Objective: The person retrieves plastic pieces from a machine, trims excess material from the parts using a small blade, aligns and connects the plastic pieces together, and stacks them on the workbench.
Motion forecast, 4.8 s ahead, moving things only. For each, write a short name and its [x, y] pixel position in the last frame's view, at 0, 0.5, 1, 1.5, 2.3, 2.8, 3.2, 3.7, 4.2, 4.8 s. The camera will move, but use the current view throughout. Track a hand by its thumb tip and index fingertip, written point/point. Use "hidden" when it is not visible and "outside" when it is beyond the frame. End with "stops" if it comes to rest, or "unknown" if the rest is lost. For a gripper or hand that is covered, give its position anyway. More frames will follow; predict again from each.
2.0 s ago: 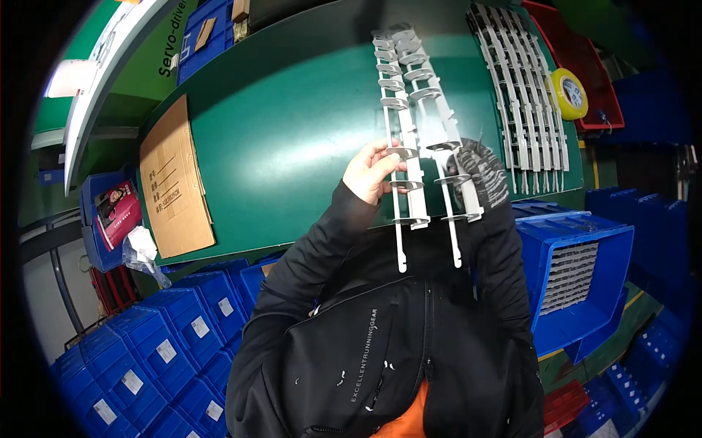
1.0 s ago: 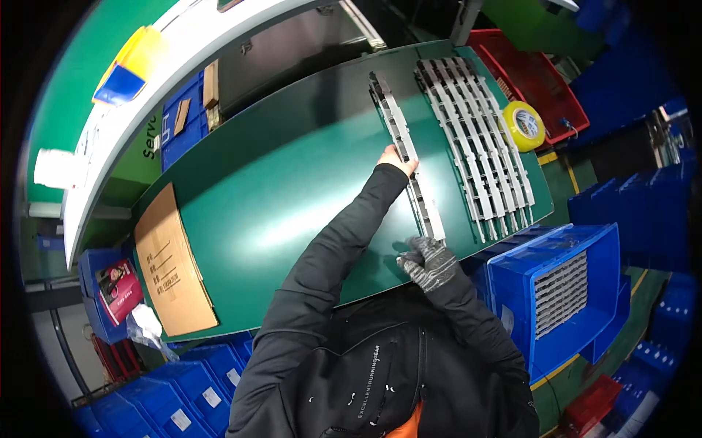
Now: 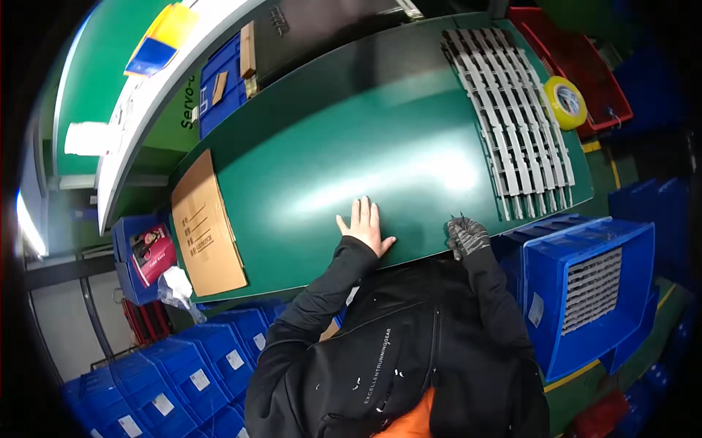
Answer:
gray finned plastic strip: hidden hidden hidden hidden hidden hidden [351, 133] [350, 175] [328, 192] [374, 236]
gray finned plastic strip: hidden hidden hidden hidden hidden hidden [371, 127] [371, 173] [367, 169] [367, 169]
small dark trimming blade: [461, 218] [466, 217] [463, 216] [458, 223] [461, 223] [462, 223] [456, 209] [411, 226] [422, 192] [425, 161]
left hand: [390, 239]/[371, 203] [368, 219]/[344, 196] [261, 259]/[260, 260] [285, 82]/[275, 64] [357, 26]/[353, 16] [366, 46]/[362, 47] [358, 212]/[359, 200] [353, 193]/[331, 172] [321, 203]/[319, 201] [347, 282]/[357, 259]
right hand: [452, 223]/[452, 227] [455, 222]/[453, 224] [453, 221]/[452, 224] [457, 226]/[456, 232] [446, 245]/[445, 242] [464, 231]/[448, 232] [445, 215]/[436, 219] [413, 238]/[408, 239] [420, 205]/[413, 207] [402, 184]/[401, 188]

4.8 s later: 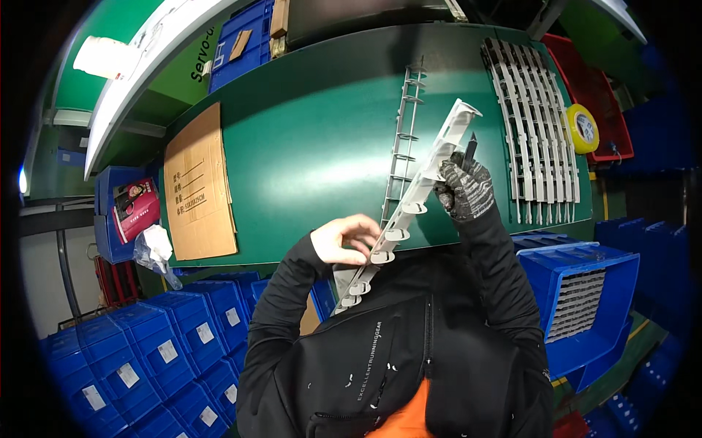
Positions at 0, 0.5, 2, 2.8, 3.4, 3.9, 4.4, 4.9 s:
gray finned plastic strip: [405, 214] [387, 213] [390, 211] [396, 211] [437, 184] [440, 185] [419, 186] [422, 172]
small dark trimming blade: [471, 150] [444, 172] [436, 192] [454, 168] [445, 182] [438, 193] [449, 192] [429, 194]
left hand: [365, 259]/[379, 235] [382, 221]/[395, 204] [384, 219]/[400, 205] [388, 216]/[407, 210] [383, 235]/[400, 208] [393, 239]/[411, 216] [398, 229]/[403, 221] [404, 221]/[403, 206]
right hand: [444, 167]/[441, 171] [456, 183]/[447, 189] [445, 202]/[449, 199] [459, 180]/[444, 178] [476, 173]/[463, 174] [448, 199]/[442, 193] [459, 200]/[453, 203] [437, 207]/[435, 207]

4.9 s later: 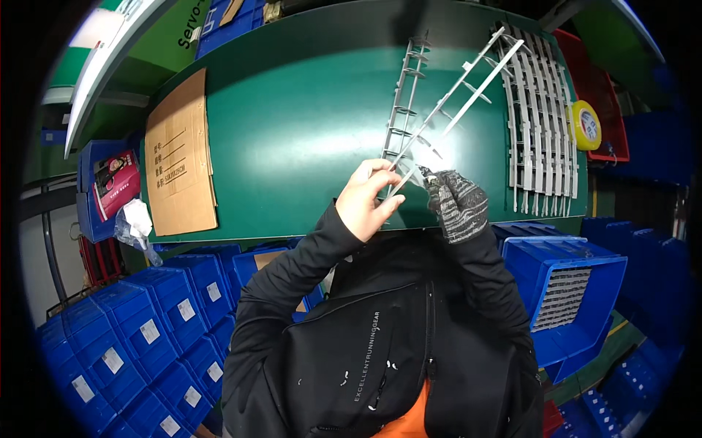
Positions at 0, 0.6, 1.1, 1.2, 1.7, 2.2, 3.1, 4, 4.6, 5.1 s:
gray finned plastic strip: [419, 148] [443, 119] [414, 116] [411, 116] [401, 132] [433, 112] [340, 124] stops
gray finned plastic strip: [400, 120] [400, 120] [400, 120] [400, 120] [400, 120] [400, 120] [392, 120] [408, 132] [322, 137] [276, 145]
small dark trimming blade: [426, 173] [460, 135] [402, 169] [398, 170] [438, 153] [435, 125] [387, 144] [423, 180] [428, 165] [433, 149]
left hand: [396, 200]/[396, 183] [382, 189]/[379, 153] [372, 177]/[379, 187] [370, 175]/[377, 185] [372, 176]/[376, 183] [382, 187]/[386, 166] [314, 164]/[338, 162] outside [240, 73]/[257, 61] [278, 84]/[283, 82]
right hand: [433, 187]/[431, 187] [446, 147]/[438, 145] [419, 178]/[413, 175] [411, 180]/[406, 177] [447, 160]/[431, 177] [423, 139]/[414, 141] [383, 157]/[401, 142] [431, 188]/[435, 175] [412, 229]/[410, 213] [431, 161]/[418, 168]

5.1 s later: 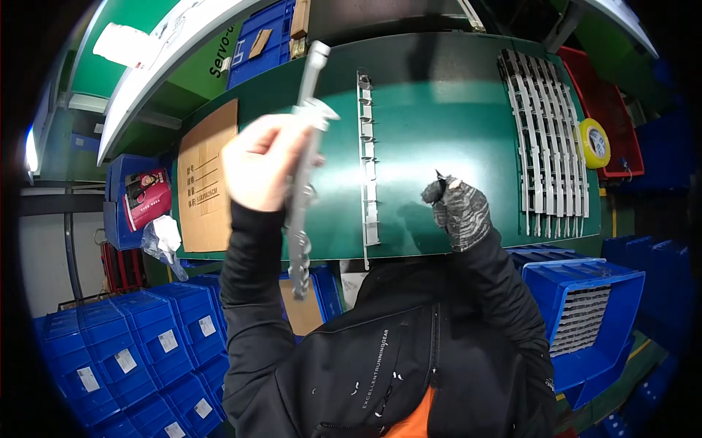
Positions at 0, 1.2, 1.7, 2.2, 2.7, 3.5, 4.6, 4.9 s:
gray finned plastic strip: [302, 181] [363, 251] [365, 251] [371, 210] [255, 194] [402, 178] [387, 174] [404, 214]
small dark trimming blade: [441, 180] [407, 208] [411, 206] [434, 191] [437, 192] hidden hidden [473, 153]
left hand: [301, 128]/[305, 125] [394, 193]/[402, 207] [395, 192]/[403, 201] [399, 207]/[396, 203] [107, 242]/[135, 256] [236, 184]/[247, 179] [237, 209]/[239, 201] [332, 197]/[356, 192]
right hand: [439, 191]/[429, 198] [411, 223]/[414, 222] [414, 218]/[415, 218] [413, 207]/[415, 215] [419, 205]/[413, 203] [510, 140]/[514, 130] [540, 156]/[525, 149] [443, 166]/[441, 159]

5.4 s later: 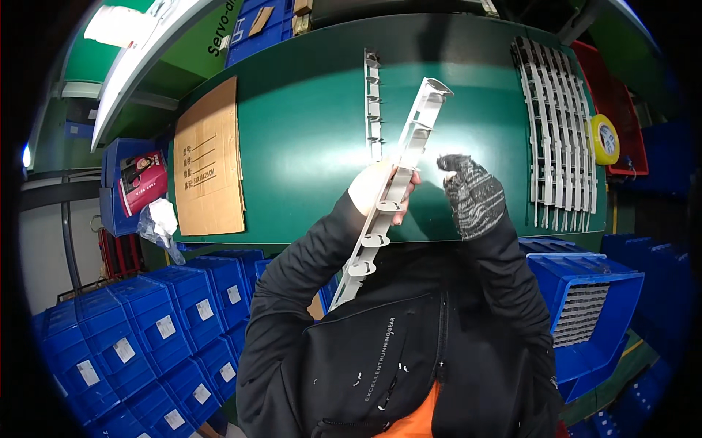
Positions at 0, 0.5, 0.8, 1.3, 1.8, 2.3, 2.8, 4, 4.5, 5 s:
gray finned plastic strip: [388, 197] [383, 198] [382, 195] [391, 195] [392, 179] [398, 198] [406, 202] [487, 132] [453, 125] [450, 126]
small dark trimming blade: [443, 163] [436, 170] [443, 173] [431, 164] [431, 194] [508, 143] [483, 140] hidden [432, 205] [432, 184]
left hand: [393, 157]/[415, 182] [390, 163]/[403, 175] [390, 156]/[403, 171] [398, 171]/[398, 180] [402, 171]/[390, 183] [401, 180]/[405, 184] [416, 166]/[419, 173] [393, 197]/[391, 209] [392, 172]/[390, 200] [408, 183]/[416, 191]
right hand: [444, 178]/[446, 168] [447, 185]/[449, 187] [452, 187]/[450, 188] [447, 178]/[443, 174] [435, 217]/[427, 214] [493, 152]/[482, 152] [455, 155]/[457, 157] [555, 120]/[542, 113] [448, 215]/[441, 210] [440, 193]/[436, 182]

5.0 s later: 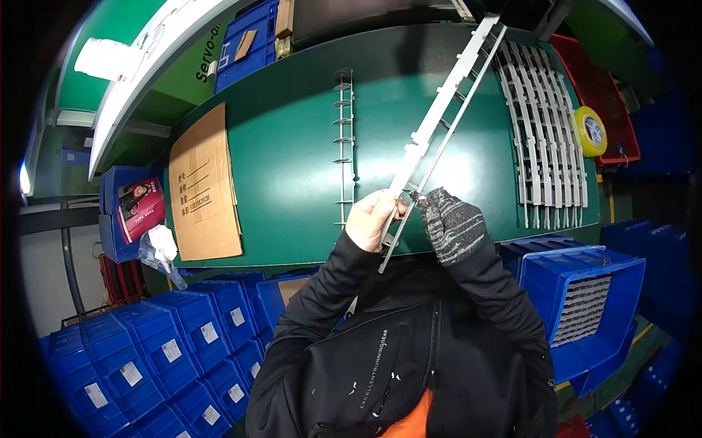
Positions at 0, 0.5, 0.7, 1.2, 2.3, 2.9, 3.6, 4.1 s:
gray finned plastic strip: [347, 157] [347, 157] [347, 157] [353, 162] [406, 181] [407, 183] [395, 156] [430, 129]
gray finned plastic strip: [429, 139] [395, 156] [421, 152] [431, 157] [432, 179] [433, 181] [404, 153] [435, 128]
small dark trimming blade: [416, 197] [432, 175] [425, 183] [443, 184] [455, 189] [455, 191] [428, 196] hidden
left hand: [391, 199]/[401, 206] [390, 203]/[386, 206] [416, 221]/[410, 204] [353, 194]/[340, 185] [398, 183]/[403, 172] [399, 185]/[404, 174] [411, 184]/[407, 181] [445, 149]/[427, 148]
right hand: [424, 205]/[420, 194] [437, 189]/[427, 196] [412, 193]/[425, 173] [437, 195]/[442, 181] [449, 204]/[435, 204] [448, 208]/[438, 204] [426, 210]/[431, 189] [440, 246]/[445, 222]

